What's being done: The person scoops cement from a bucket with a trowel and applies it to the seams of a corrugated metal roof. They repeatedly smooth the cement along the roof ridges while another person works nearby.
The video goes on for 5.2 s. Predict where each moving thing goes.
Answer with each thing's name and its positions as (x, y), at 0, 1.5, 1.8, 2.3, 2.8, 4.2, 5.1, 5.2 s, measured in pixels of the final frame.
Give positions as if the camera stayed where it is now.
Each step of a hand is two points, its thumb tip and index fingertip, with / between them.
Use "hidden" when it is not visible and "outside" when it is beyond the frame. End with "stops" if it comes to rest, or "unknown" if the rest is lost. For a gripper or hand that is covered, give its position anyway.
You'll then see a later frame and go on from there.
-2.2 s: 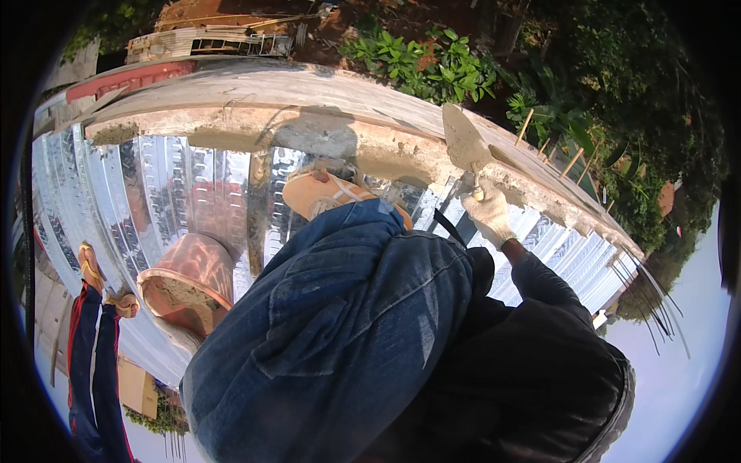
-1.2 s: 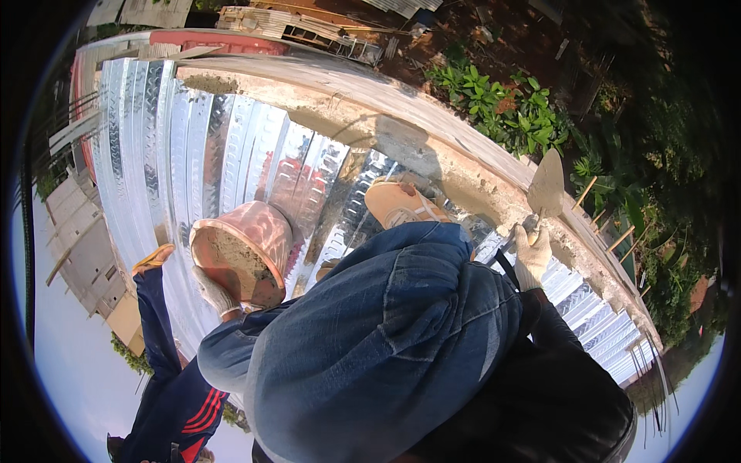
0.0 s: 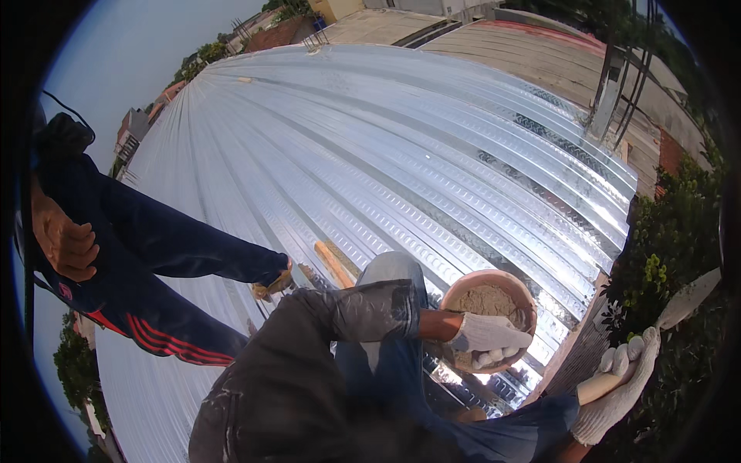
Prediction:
metal pointed trowel: (683, 303) (599, 402) outside outside (166, 461) hidden hidden hidden
pink plastic cement bucket: (489, 318) (489, 287) (471, 290) (355, 261) (335, 341) outside outside outside
left hand: (525, 345)/(503, 357) (498, 274)/(479, 276) (492, 230)/(472, 229) (360, 167)/(304, 148) (377, 436)/(344, 413) outside outside unknown
right hand: (646, 349)/(643, 329) (581, 391)/(562, 388) outside outside (150, 440)/(149, 432) outside outside outside

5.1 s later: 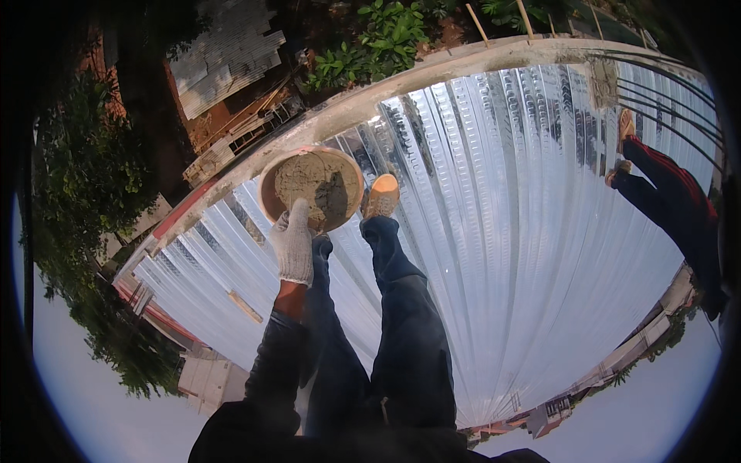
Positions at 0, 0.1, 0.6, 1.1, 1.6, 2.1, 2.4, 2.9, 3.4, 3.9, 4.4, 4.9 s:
metal pointed trowel: hidden hidden hidden hidden hidden (620, 140) (611, 168) (620, 119) (528, 53) (516, 57) (524, 59) (532, 65)
pink plastic cement bucket: (310, 191) (310, 183) (377, 150) (490, 125) (543, 96) (534, 106) (521, 112) (518, 112) (505, 121) (514, 120) (511, 119) (502, 121)
left hand: (298, 200)/(307, 209) (290, 196)/(300, 205) (349, 159)/(353, 170) (484, 142)/(484, 157) (555, 116)/(553, 127) (519, 105)/(518, 117) (493, 97)/(479, 110) (481, 100)/(472, 108) (468, 105)/(463, 112) (470, 110)/(470, 114) (470, 106)/(468, 110) (465, 106)/(463, 108)
right hand: (371, 189)/(378, 190) (401, 196)/(407, 196) (534, 234)/(533, 235) (567, 257)/(564, 260) (582, 288)/(583, 288) (627, 177)/(626, 173) (619, 202)/(618, 198) (626, 158)/(628, 151) (554, 69)/(551, 62) (542, 65)/(542, 58) (551, 76)/(549, 69) (561, 83)/(559, 76)

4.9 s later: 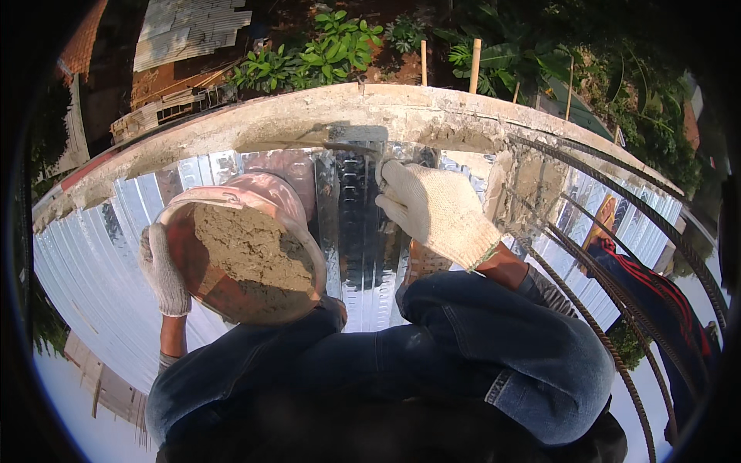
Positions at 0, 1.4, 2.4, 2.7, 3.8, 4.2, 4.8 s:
metal pointed trowel: (330, 146) (445, 134) (472, 161) (484, 141) (437, 92) (445, 84) (447, 104)
right hand: (394, 196)/(397, 179) (482, 184)/(494, 172) (504, 227)/(516, 215) (511, 216)/(526, 209) (467, 125)/(477, 121) (474, 131)/(482, 122) (475, 145)/(486, 132)

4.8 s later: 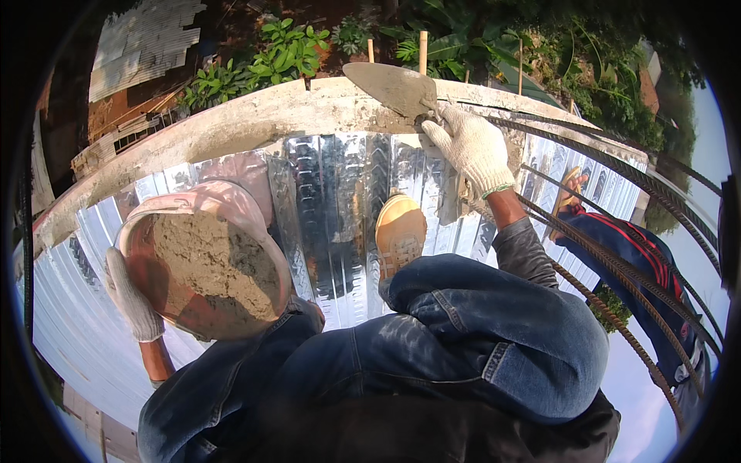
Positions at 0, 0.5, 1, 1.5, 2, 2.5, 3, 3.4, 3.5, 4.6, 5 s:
metal pointed trowel: (396, 88) (400, 84) (487, 84) (421, 201) (454, 230) (444, 237) (435, 192) (448, 119) (450, 113) (470, 147) (482, 149)
pink plastic cement bucket: (206, 259) (206, 261) (203, 261) (194, 259) (185, 249) (182, 251) (186, 253) (190, 260) (192, 260) (216, 266) (227, 263)
left hand: (114, 255)/(128, 249) (114, 257)/(128, 252) (111, 254)/(126, 253) (107, 255)/(122, 249) (103, 246)/(117, 238) (102, 250)/(118, 241) (106, 251)/(126, 241) (110, 253)/(128, 243) (110, 254)/(129, 243) (121, 264)/(139, 256) (133, 266)/(140, 256)
right hand: (429, 125)/(439, 112) (441, 137)/(452, 126) (481, 162)/(489, 153) (432, 262)/(440, 246) (408, 329)/(415, 318) (431, 319)/(436, 312) (442, 250)/(446, 246) (456, 200)/(465, 186) (458, 196)/(469, 181) (512, 201)/(523, 190) (512, 193)/(525, 183)

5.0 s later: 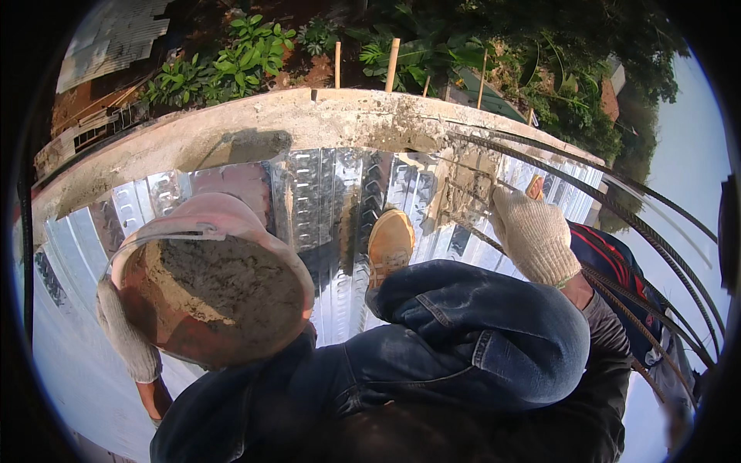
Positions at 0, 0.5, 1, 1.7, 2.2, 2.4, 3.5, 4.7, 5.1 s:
metal pointed trowel: (469, 169) (447, 145) (424, 140) (407, 152) (415, 149) (436, 141) (473, 126) (312, 202) (303, 265)
pink plastic cement bucket: (210, 284) (214, 283) (213, 290) (213, 294) (212, 289) (212, 289) (212, 290) (238, 280) (271, 292)
left hand: (109, 295)/(113, 282) (111, 290)/(117, 275) (111, 301)/(114, 287) (120, 304)/(117, 293) (112, 300)/(117, 285) (113, 300)/(115, 285) (125, 303)/(114, 291) (128, 288)/(130, 261) (177, 289)/(170, 252)
right hand: (495, 208)/(506, 199) (487, 193)/(493, 177) (474, 198)/(486, 185) (457, 194)/(465, 182) (462, 192)/(473, 187) (476, 191)/(486, 184) (495, 185)/(508, 176) (422, 250)/(421, 230) (397, 303)/(396, 279)

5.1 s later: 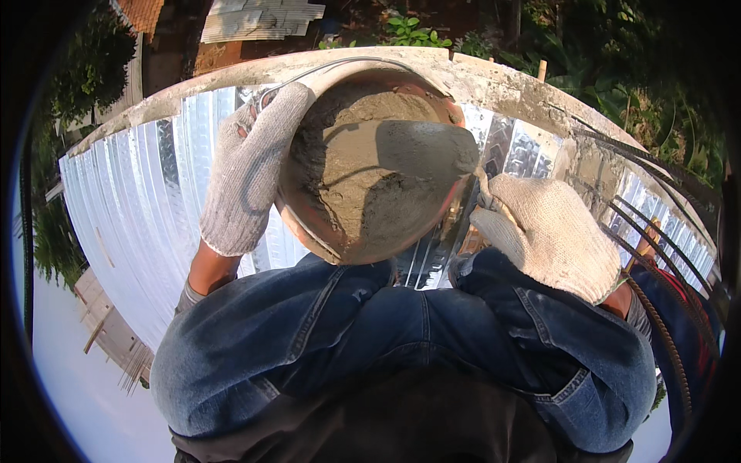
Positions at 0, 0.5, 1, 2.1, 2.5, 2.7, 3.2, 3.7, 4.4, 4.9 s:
metal pointed trowel: (408, 148) (397, 188) (382, 186) (384, 180) (386, 152) (394, 155) (386, 168) (376, 167) (367, 172) (354, 186)
pink plastic cement bucket: (368, 164) (385, 180) (363, 168) (362, 169) (365, 168) (364, 169) (352, 176) (339, 181) (332, 184) (318, 197)
left hand: (292, 110)/(301, 96) (354, 129)/(370, 108) (316, 120)/(330, 119) (315, 123)/(315, 126) (282, 124)/(287, 119) (271, 122)/(277, 123) (255, 142)/(263, 142) (238, 155)/(241, 151) (225, 163)/(231, 159) (205, 170)/(219, 171)
right hand: (484, 224)/(493, 208) (447, 243)/(465, 238) (463, 240)/(481, 214) (447, 228)/(469, 209) (450, 224)/(464, 203) (447, 221)/(456, 204) (448, 228)/(458, 211) (446, 225)/(454, 205) (450, 235)/(458, 206) (465, 227)/(457, 199)

